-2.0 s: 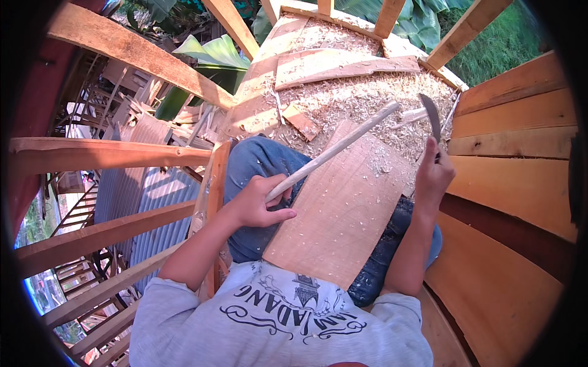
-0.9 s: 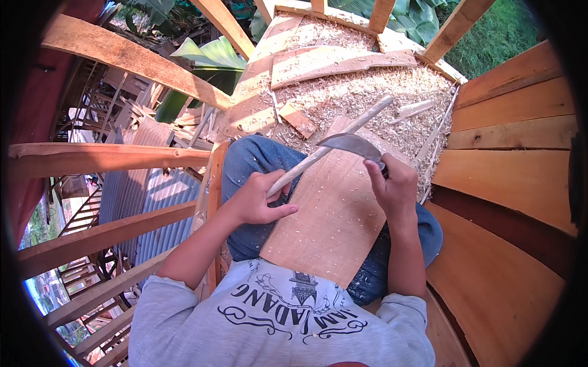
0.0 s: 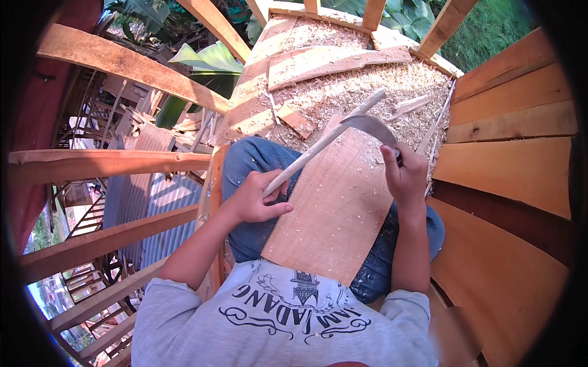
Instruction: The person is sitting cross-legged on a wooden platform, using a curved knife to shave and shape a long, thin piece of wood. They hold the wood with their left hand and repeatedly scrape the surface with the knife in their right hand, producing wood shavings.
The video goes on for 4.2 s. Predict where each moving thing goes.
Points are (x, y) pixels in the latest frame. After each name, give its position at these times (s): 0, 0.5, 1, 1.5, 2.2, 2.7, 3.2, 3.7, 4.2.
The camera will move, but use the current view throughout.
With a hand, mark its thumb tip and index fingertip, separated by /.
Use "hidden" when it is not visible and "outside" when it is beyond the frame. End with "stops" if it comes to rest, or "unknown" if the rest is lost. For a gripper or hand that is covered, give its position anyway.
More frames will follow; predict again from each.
long thin wooden stick: (312, 151) (307, 153) (302, 155) (324, 161) (327, 164) (337, 176) (344, 180) (335, 175) (345, 189)
curved knife: (379, 130) (343, 148) (414, 107) (352, 150) (439, 127) (365, 153) (376, 151) (462, 121) (406, 126)
left hand: (291, 210)/(280, 194) (285, 211)/(278, 195) (281, 209)/(275, 197) (298, 182)/(294, 208) (302, 210)/(305, 228) (322, 218)/(321, 228) (326, 225)/(323, 234) (308, 226)/(309, 238) (322, 232)/(318, 241)
right hand: (380, 146)/(393, 158) (349, 159)/(367, 165) (408, 125)/(410, 147) (353, 164)/(374, 170) (431, 138)/(426, 155) (364, 167)/(392, 168) (371, 163)/(401, 165) (457, 132)/(444, 153) (399, 134)/(411, 149)

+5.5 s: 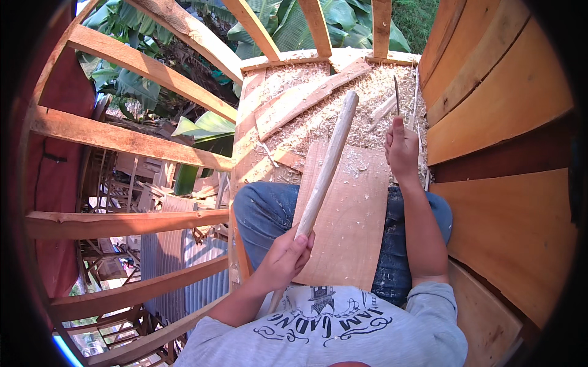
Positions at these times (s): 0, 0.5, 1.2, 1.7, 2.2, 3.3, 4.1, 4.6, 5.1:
long thin wooden stick: (318, 194) (339, 199) (323, 189) (318, 188) (333, 198) (319, 194) (324, 206) stops
curved knife: (398, 103) (394, 102) (352, 144) (397, 110) (377, 117) (366, 166) (419, 121) (361, 151) (355, 154)
left hand: (302, 233)/(311, 247) (315, 242)/(319, 249) (314, 232)/(316, 240) (310, 232)/(317, 243) (325, 244)/(326, 250) (305, 237)/(317, 250) (305, 244)/(312, 258) (307, 246)/(313, 254) (307, 244)/(312, 252)
right hand: (397, 118)/(392, 146) (388, 119)/(392, 140) (345, 161)/(371, 162) (390, 125)/(396, 141) (374, 130)/(387, 146) (368, 166)/(384, 167) (412, 133)/(406, 143) (360, 166)/(377, 166) (358, 162)/(374, 165)

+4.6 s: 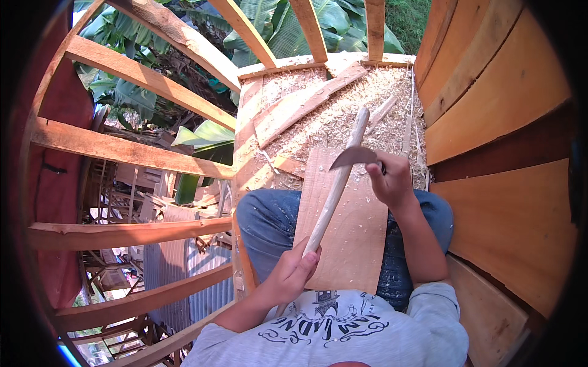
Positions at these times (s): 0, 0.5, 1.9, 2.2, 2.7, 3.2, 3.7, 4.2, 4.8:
long thin wooden stick: (329, 207) (329, 206) (324, 202) (321, 202) (320, 203) (308, 194) (324, 194) (327, 197) (315, 192)
curved knife: (361, 155) (356, 158) (364, 134) (362, 132) (336, 178) (388, 126) (346, 167) (358, 155) (348, 185)
left hand: (312, 251)/(318, 258) (313, 249)/(317, 257) (307, 244)/(309, 249) (306, 243)/(308, 249) (305, 244)/(307, 248) (292, 231)/(303, 242) (308, 236)/(313, 243) (309, 241)/(315, 251) (306, 233)/(311, 232)
right hand: (361, 170)/(378, 169) (359, 166)/(375, 168) (364, 148)/(376, 158) (354, 159)/(369, 164) (348, 167)/(364, 167) (388, 140)/(385, 162) (355, 165)/(372, 171) (361, 166)/(378, 168) (345, 188)/(366, 182)

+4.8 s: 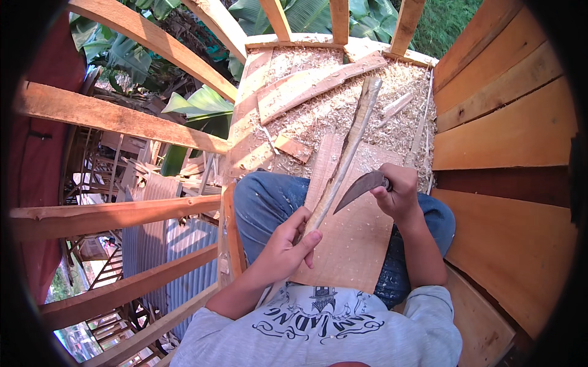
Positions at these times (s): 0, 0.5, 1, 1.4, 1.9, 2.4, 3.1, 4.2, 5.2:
long thin wooden stick: (332, 186) (361, 203) (337, 206) (360, 216) (371, 218) (316, 131) (313, 101) (328, 197) (349, 198)
curved knife: (366, 183) (422, 124) (364, 175) (447, 112) (442, 110) (402, 122) (394, 123) (400, 129) (363, 172)
left hand: (320, 231)/(321, 229) (336, 256)/(329, 250) (328, 249)/(321, 244) (337, 258)/(329, 253) (343, 261)/(334, 252) (312, 156)/(300, 145) (319, 108)/(308, 100) (301, 216)/(294, 218) (352, 220)/(349, 216)
right hand: (366, 187)/(383, 181) (414, 141)/(419, 157) (366, 184)/(396, 177) (439, 127)/(436, 147) (439, 129)/(437, 155) (396, 133)/(403, 149) (391, 138)/(398, 152) (396, 147)/(400, 160) (383, 165)/(386, 170)

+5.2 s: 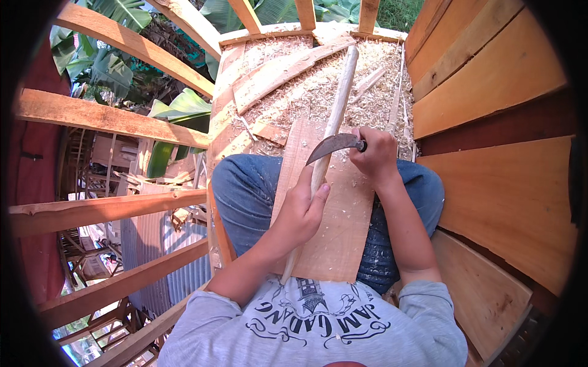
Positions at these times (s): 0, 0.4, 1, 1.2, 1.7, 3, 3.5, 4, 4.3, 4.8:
long thin wooden stick: (322, 165) (317, 159) (324, 153) (340, 165) (333, 167) (308, 156) (302, 150) (305, 149) stops
curved knife: (337, 142) (363, 114) (351, 129) (375, 110) (365, 119) (402, 91) (352, 108) (362, 113) (375, 96) (378, 111)
left hand: (328, 187)/(325, 185) (326, 184)/(324, 185) (327, 179)/(327, 180) (335, 195)/(331, 192) (322, 200)/(317, 201) (283, 194)/(281, 197) (278, 187)/(277, 195) (275, 186)/(281, 193) (275, 187)/(290, 182) (276, 188)/(292, 180)
right hand: (357, 133)/(361, 138) (367, 121)/(371, 130) (365, 125)/(372, 134) (378, 117)/(379, 127) (370, 118)/(372, 127) (383, 100)/(387, 117) (352, 125)/(362, 129) (362, 121)/(371, 132) (369, 111)/(380, 125) (376, 118)/(382, 133)

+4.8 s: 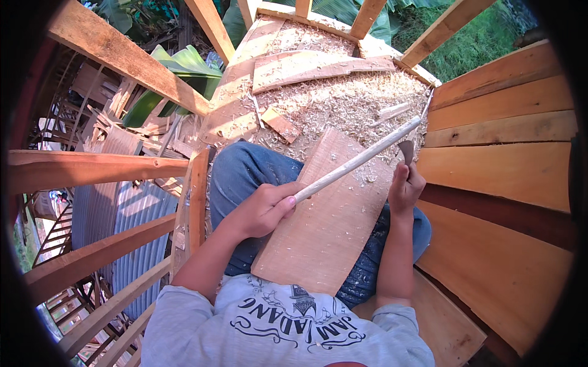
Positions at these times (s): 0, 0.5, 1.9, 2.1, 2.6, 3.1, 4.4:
curved knife: (407, 153) (343, 186) (437, 154) (339, 185) (456, 156) (425, 140) (383, 138)
left hand: (295, 199)/(309, 193) (297, 204)/(309, 189) (299, 212)/(299, 191) (297, 210)/(299, 189) (291, 209)/(294, 191) (290, 203)/(293, 192) (293, 204)/(296, 189)
right hand: (406, 161)/(400, 172) (343, 198)/(363, 206) (420, 165)/(415, 186) (350, 191)/(373, 202) (436, 169)/(428, 191) (411, 153)/(408, 176) (360, 163)/(377, 177)

